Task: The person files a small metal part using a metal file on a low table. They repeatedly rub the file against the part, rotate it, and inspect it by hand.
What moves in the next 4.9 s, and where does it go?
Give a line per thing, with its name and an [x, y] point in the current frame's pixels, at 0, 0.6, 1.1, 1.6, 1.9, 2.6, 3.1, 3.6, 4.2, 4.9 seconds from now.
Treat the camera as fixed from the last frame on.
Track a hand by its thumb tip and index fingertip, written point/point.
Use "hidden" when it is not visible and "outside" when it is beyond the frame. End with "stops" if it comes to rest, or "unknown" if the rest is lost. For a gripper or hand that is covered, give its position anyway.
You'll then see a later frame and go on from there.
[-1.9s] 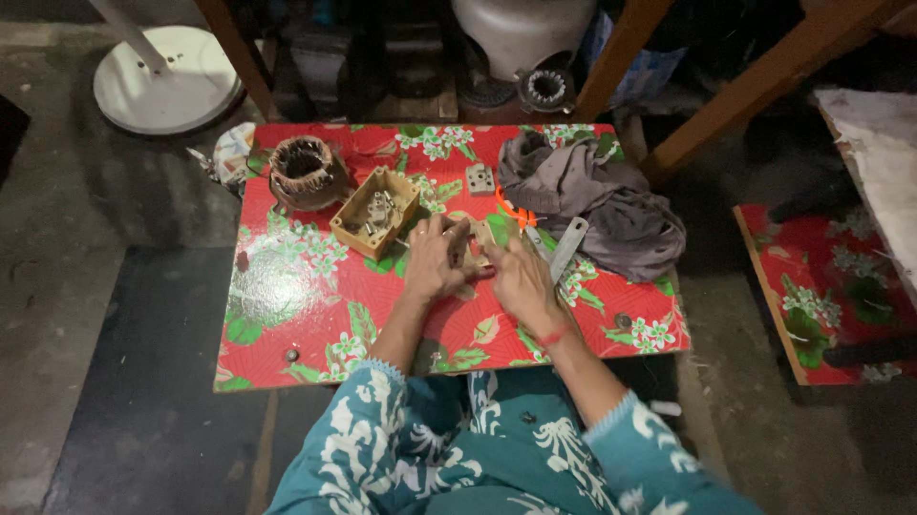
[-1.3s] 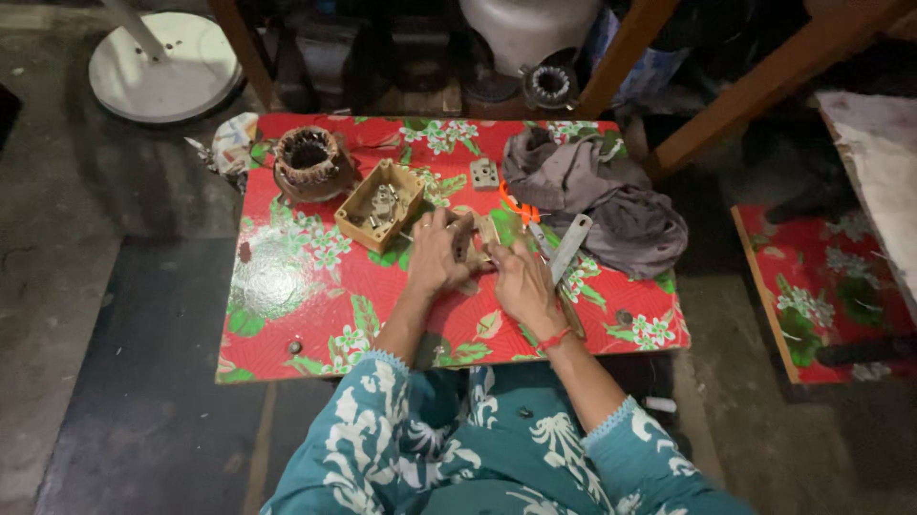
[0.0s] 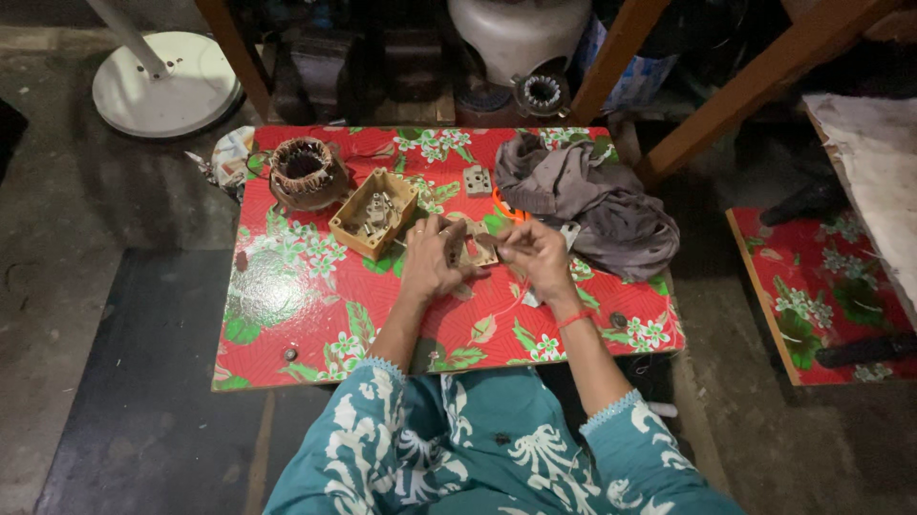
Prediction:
right hand: [502, 251]/[510, 240] [481, 254]/[484, 240] [494, 244]/[497, 239] [487, 246]/[504, 250] [474, 227]/[493, 227] [485, 246]/[507, 254] [485, 246]/[504, 254] [486, 250]/[504, 255] [482, 233]/[497, 237] [483, 227]/[503, 237]

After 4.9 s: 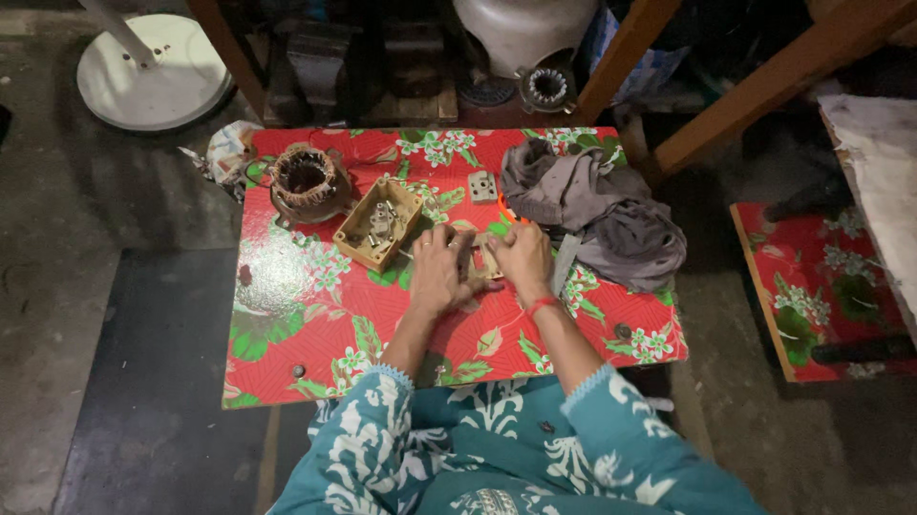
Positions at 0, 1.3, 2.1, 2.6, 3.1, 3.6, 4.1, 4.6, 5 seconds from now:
left hand: [493, 287]/[472, 230] [494, 295]/[458, 228] [487, 286]/[444, 225] [486, 285]/[456, 232] stops
right hand: [490, 238]/[511, 248] [491, 270]/[509, 274] [496, 273]/[492, 256] [499, 294]/[486, 268] [512, 279]/[502, 258] [493, 285]/[496, 265] [507, 285]/[491, 273] [503, 286]/[485, 272] [490, 281]/[481, 262]

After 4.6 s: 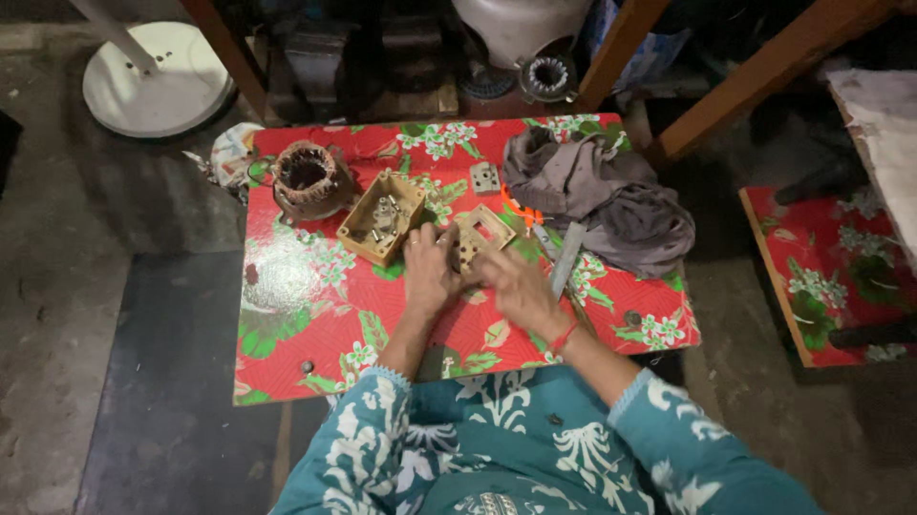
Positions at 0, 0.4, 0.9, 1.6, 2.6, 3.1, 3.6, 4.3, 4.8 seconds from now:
left hand: [493, 277]/[457, 222] [486, 280]/[456, 221] [480, 279]/[428, 198] [479, 283]/[435, 202] [481, 279]/[436, 208] [481, 281]/[436, 209] [479, 283]/[436, 213] [477, 279]/[442, 209] [473, 272]/[445, 206]
right hand: [502, 274]/[484, 261] [489, 270]/[480, 251] [482, 271]/[467, 244] [492, 274]/[478, 239] [498, 285]/[483, 251] [499, 289]/[486, 251] [498, 286]/[487, 255] [484, 251]/[473, 222] [478, 252]/[469, 226]

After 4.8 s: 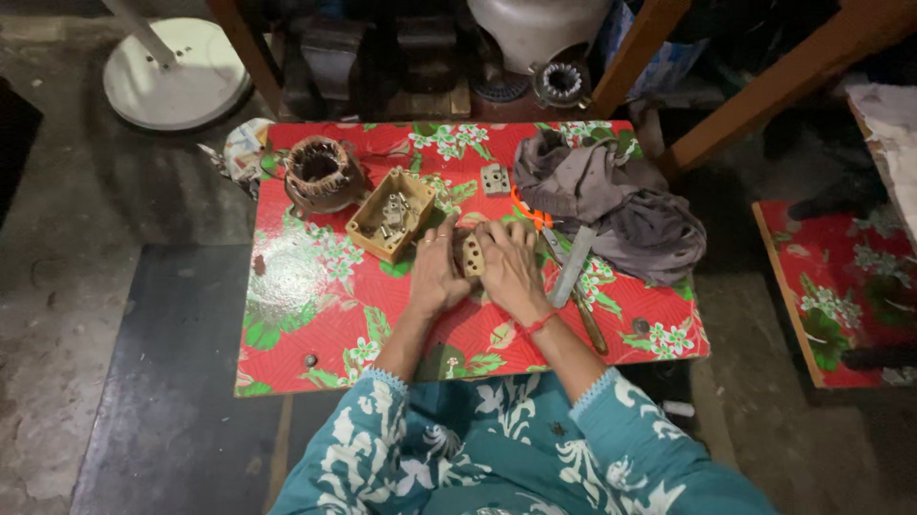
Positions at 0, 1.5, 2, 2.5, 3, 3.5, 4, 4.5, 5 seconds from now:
beige switch plate with holes: [481, 252] [483, 255] [491, 270] [485, 270] [485, 270] [487, 268] [484, 257] stops
brown sandpaper strip: hidden [507, 241] [534, 260] [510, 267] [507, 277] [535, 244] [513, 254] [505, 261] [485, 226]
left hand: [480, 274]/[454, 207] [487, 292]/[460, 208] [502, 290]/[450, 216] [511, 262]/[510, 259] [502, 260]/[504, 262] [525, 302]/[453, 239] [511, 302]/[466, 219] [511, 304]/[455, 212] [509, 302]/[462, 217]
right hand: [486, 253]/[478, 227] [519, 265]/[499, 241] [538, 259]/[530, 237] [514, 271]/[508, 256] [511, 279]/[517, 254] [540, 256]/[545, 227] [510, 256]/[519, 245] [504, 265]/[511, 248] [481, 227]/[501, 236]

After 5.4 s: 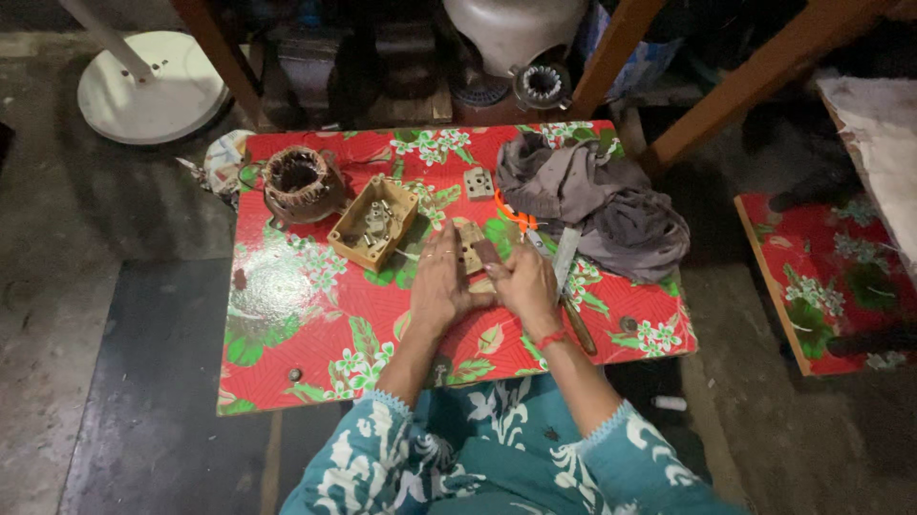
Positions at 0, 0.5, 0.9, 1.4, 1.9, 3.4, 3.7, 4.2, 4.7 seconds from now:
brown sandpaper strip: [490, 257] [488, 239] [475, 220] [476, 228] [482, 241] [502, 226] stops
flat gray metal file: [563, 263] [563, 263] [563, 263] [563, 263] [563, 263] [494, 262] [491, 258] [492, 256] [499, 268]
right hand: [487, 263]/[510, 269] [483, 249]/[506, 262] [465, 218]/[486, 226] [473, 232]/[493, 243] [485, 243]/[500, 245] [504, 256]/[505, 250] [507, 250]/[505, 249] [503, 249]/[502, 240] [508, 264]/[505, 256]

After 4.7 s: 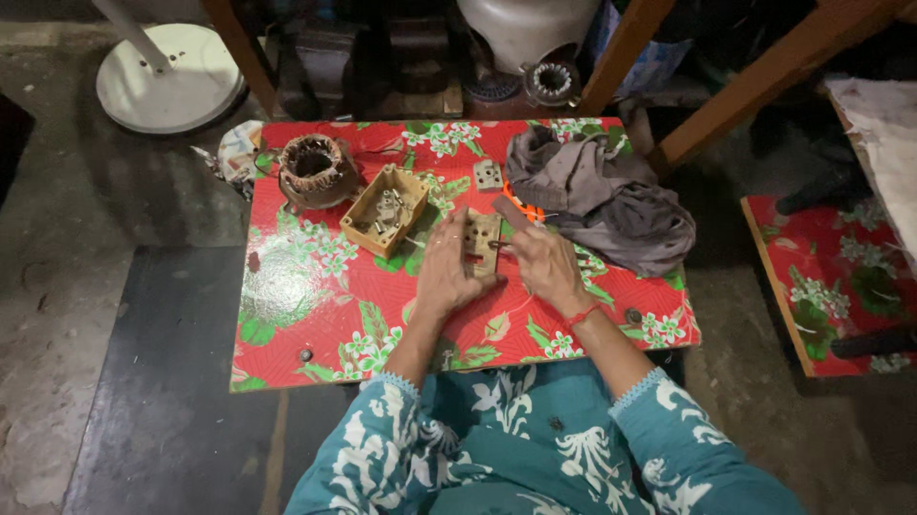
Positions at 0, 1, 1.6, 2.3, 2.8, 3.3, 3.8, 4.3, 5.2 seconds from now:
flat gray metal file: [507, 248] [511, 225] [514, 243] [506, 254] [526, 232] [553, 185] [523, 194] [520, 199] [525, 179]
left hand: [502, 280]/[460, 206] [505, 279]/[463, 205] [505, 279]/[464, 206] [495, 268]/[480, 213] [486, 247]/[483, 239] [511, 285]/[468, 209] [513, 280]/[472, 213] stops
right hand: [515, 250]/[512, 241] [520, 232]/[518, 227] [522, 245]/[522, 241] [517, 253]/[516, 249] [530, 249]/[540, 235] [522, 207]/[523, 219] [493, 230]/[503, 218] [495, 229]/[502, 221] [497, 224]/[504, 213]

